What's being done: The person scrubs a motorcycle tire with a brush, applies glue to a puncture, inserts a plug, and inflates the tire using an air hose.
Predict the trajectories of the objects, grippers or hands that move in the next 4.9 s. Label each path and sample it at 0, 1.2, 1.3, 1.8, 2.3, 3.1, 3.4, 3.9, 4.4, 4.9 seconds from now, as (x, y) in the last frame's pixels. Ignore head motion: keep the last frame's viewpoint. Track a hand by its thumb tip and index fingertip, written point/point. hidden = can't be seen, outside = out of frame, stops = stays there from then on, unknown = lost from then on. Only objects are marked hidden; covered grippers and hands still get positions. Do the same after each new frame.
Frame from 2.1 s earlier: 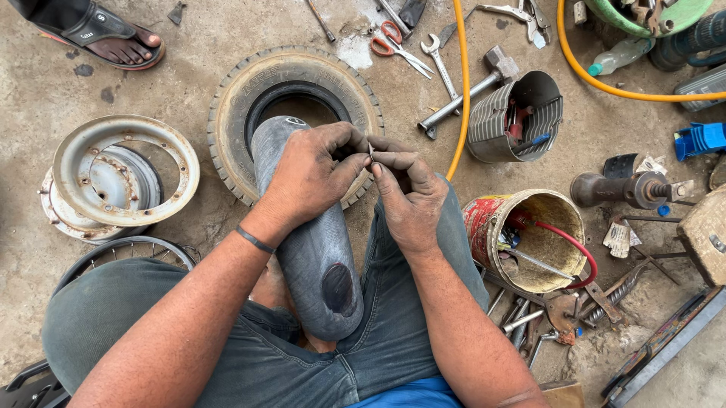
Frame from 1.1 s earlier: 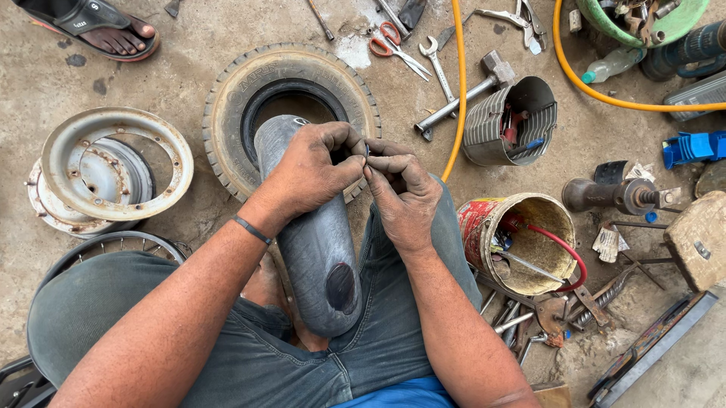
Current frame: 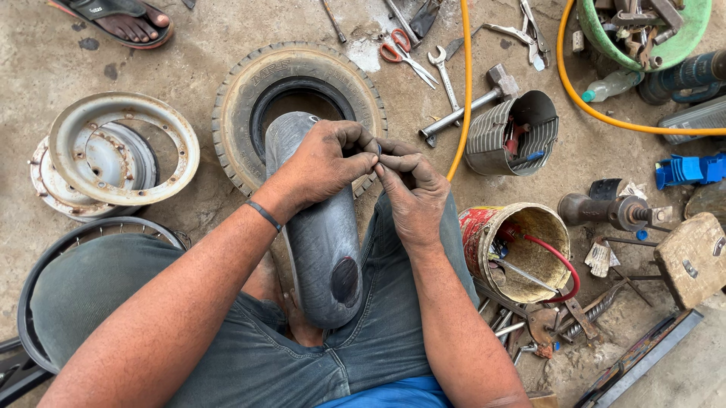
right hand: (380, 170)/(383, 165) (383, 163)/(384, 152) (383, 164)/(385, 153) (384, 162)/(383, 150) (379, 162)/(379, 152) (377, 163)/(376, 155) (377, 163)/(376, 156) (376, 164)/(374, 158) (383, 159)/(381, 152) (382, 157)/(382, 153)

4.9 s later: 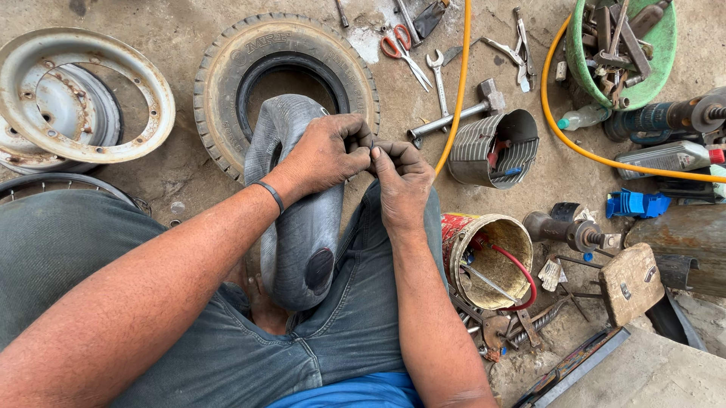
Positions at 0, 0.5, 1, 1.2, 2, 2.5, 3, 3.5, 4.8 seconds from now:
gray rubber inner tube: (299, 207) (292, 191) (293, 189) (294, 187) (293, 188) (288, 192) (291, 201) (304, 183) (283, 131)
small round repair patch: (373, 144) (391, 147) (314, 233) (307, 231) (302, 232) (297, 233) hidden hidden hidden
blue patch backing film: hidden (348, 114) (344, 98) (346, 98) (346, 106) (345, 111) (343, 132) (341, 159) hidden
red-handled metal tire lever: hidden hidden hidden hidden hidden hidden hidden (465, 320) (413, 295)
left hand: (367, 155)/(363, 152) (343, 118)/(335, 112) (335, 103)/(331, 101) (339, 102)/(334, 99) (335, 111)/(333, 107) (335, 114)/(334, 113) (338, 127)/(357, 101) (286, 227)/(327, 187) (301, 149)/(304, 157)
right hand: (377, 151)/(376, 147) (404, 153)/(397, 151) (322, 241)/(324, 240) (313, 240)/(314, 238) (304, 235)/(341, 185) (294, 233)/(333, 183) (303, 218)/(317, 221) (312, 227)/(321, 216) (389, 298)/(405, 286)

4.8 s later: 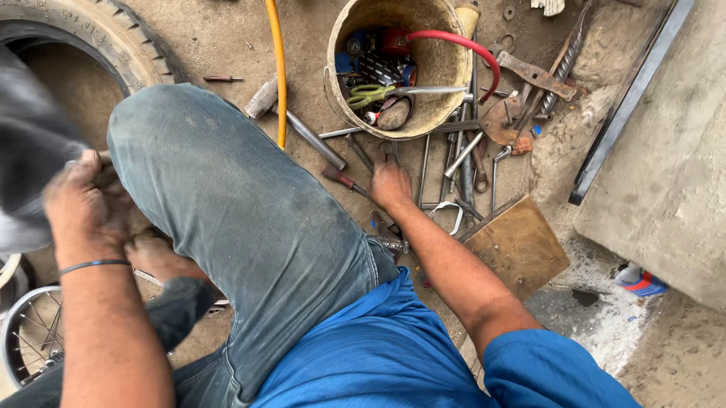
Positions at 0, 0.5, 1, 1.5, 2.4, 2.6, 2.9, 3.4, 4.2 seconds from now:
gray rubber inner tube: (28, 153) outside outside (15, 111) (43, 111) (44, 113) (45, 115) (45, 115) (39, 116)
small round repair patch: hidden (103, 163) (119, 77) (141, 74) (156, 78) (154, 78) (152, 79) (160, 83) (167, 88)
red-handled metal tire lever: (392, 153) (368, 134) (324, 98) (286, 84) (240, 67) (265, 51) (313, 20) (253, 60) (249, 92)
left hand: (76, 147)/(100, 148) (79, 146)/(21, 133) (85, 78)/(73, 84) (115, 80)/(103, 81) (130, 88)/(117, 85) (127, 90)/(116, 89) (123, 88)/(111, 88) (130, 89)/(115, 91) (134, 92)/(118, 96)
right hand: (371, 175)/(380, 151) (368, 180)/(375, 176) (353, 130)/(339, 125) (280, 116)/(279, 105) (307, 107)/(320, 113) (294, 88)/(310, 98) (287, 73)/(303, 90) (304, 94)/(320, 101) (303, 121)/(313, 118)

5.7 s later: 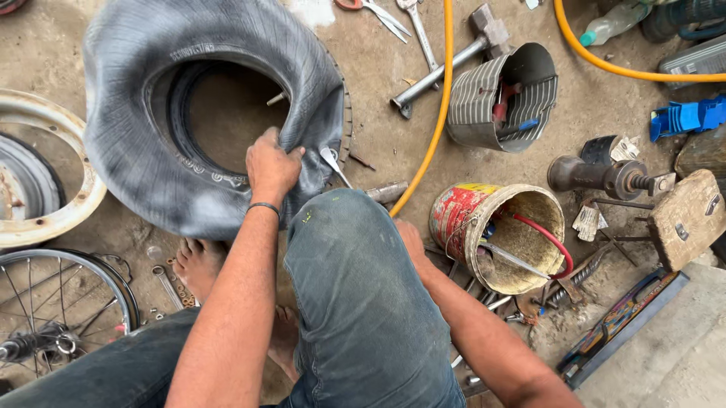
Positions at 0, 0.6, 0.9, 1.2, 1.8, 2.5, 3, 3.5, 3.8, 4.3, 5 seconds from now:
gray rubber inner tube: (216, 113) (207, 111) (205, 113) (222, 109) (238, 85) (173, 145) (179, 158) (175, 182) (172, 187) (179, 171) (170, 179)
small round repair patch: (328, 154) (328, 155) (328, 156) (329, 154) (252, 150) (104, 145) (127, 145) (115, 170) (109, 174) (119, 158) (117, 167)
small valve core screwdriver: (362, 162) (362, 162) (406, 151) hidden hidden (233, 202) (232, 203) (255, 199) (257, 196) (250, 201) (251, 199)
left hand: (304, 145)/(284, 142) (338, 151)/(294, 120) (323, 132)/(295, 133) (296, 80)/(271, 82) (295, 65)/(311, 81) (120, 182)/(216, 165) (117, 182)/(204, 165) (117, 202)/(217, 187) (109, 209)/(219, 190) (134, 191)/(215, 173) (111, 208)/(235, 181)
right hand: (382, 232)/(385, 230) (355, 165)/(355, 153) (391, 154)/(399, 147) (394, 145)/(402, 147) (394, 150)/(401, 149) (254, 171)/(246, 165) (250, 177)/(242, 169) (274, 176)/(265, 163) (278, 162)/(272, 150) (273, 169)/(270, 158) (272, 169)/(269, 156)

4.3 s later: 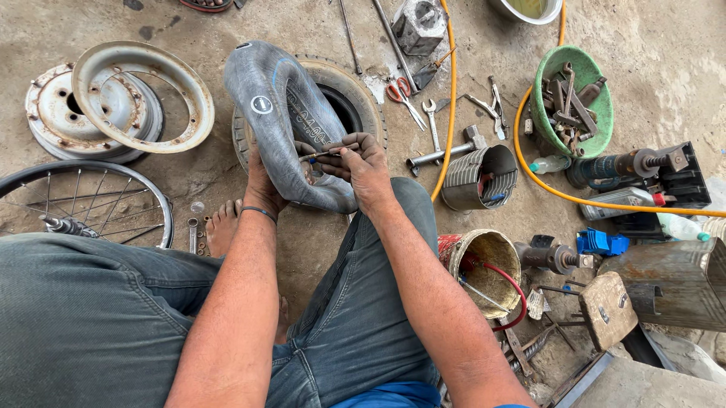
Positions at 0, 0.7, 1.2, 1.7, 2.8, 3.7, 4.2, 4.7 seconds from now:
gray rubber inner tube: (289, 127) (286, 127) (284, 128) (290, 130) (292, 124) (299, 120) (292, 116) (295, 110)
small round repair patch: (262, 104) (262, 107) (257, 109) (259, 110) (264, 99) (269, 98) (254, 85) (258, 74)
small valve core screwdriver: (337, 150) (337, 150) (328, 155) (321, 161) (328, 162) (323, 159) (327, 149) hidden
left hand: (259, 126)/(306, 140) (247, 127)/(317, 148) (245, 130)/(311, 150) (245, 125)/(305, 147) (262, 120)/(303, 146) (261, 123)/(298, 140) (263, 118)/(298, 132) (261, 114)/(302, 122)
right hand: (345, 147)/(346, 140) (344, 147)/(345, 140) (330, 150)/(336, 158) (320, 160)/(328, 162) (318, 156)/(327, 166) (316, 154)/(328, 165) (326, 137)/(334, 143) (392, 244)/(395, 243)

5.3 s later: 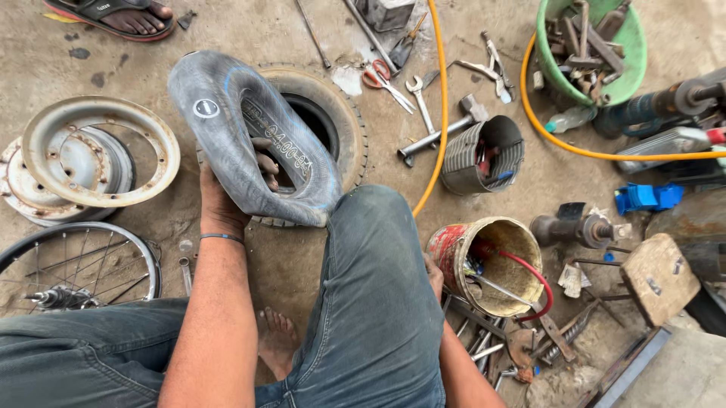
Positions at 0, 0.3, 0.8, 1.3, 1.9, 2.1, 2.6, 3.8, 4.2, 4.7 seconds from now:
gray rubber inner tube: (252, 138) (267, 138) (264, 142) (264, 145) (250, 152) (233, 156) (242, 148) (257, 142) (259, 140) (267, 135)
small round repair patch: (205, 109) (240, 103) (241, 96) (246, 94) (222, 119) (186, 125) (206, 122) (233, 123) (242, 117) (256, 113)
orange air hose: (444, 102) (444, 102) (371, 83) (338, 111) (315, 69) (366, 72) (370, 78) (384, 72) (385, 71) (389, 79)
left hand: (204, 144)/(267, 143) (230, 139)/(266, 130) (232, 134)/(266, 123) (232, 134)/(268, 124) (198, 146)/(252, 125) (158, 151)/(223, 122) (234, 145)/(259, 142) (207, 149)/(253, 131) (192, 142)/(243, 121) (197, 123)/(247, 117)
right hand: (397, 276)/(400, 267) (370, 244)/(372, 231) (429, 267)/(434, 247) (464, 250)/(475, 226) (309, 193)/(324, 176) (277, 157)/(293, 159) (270, 166)/(280, 168) (269, 170)/(265, 156) (276, 169)/(275, 154) (292, 160)/(285, 160)

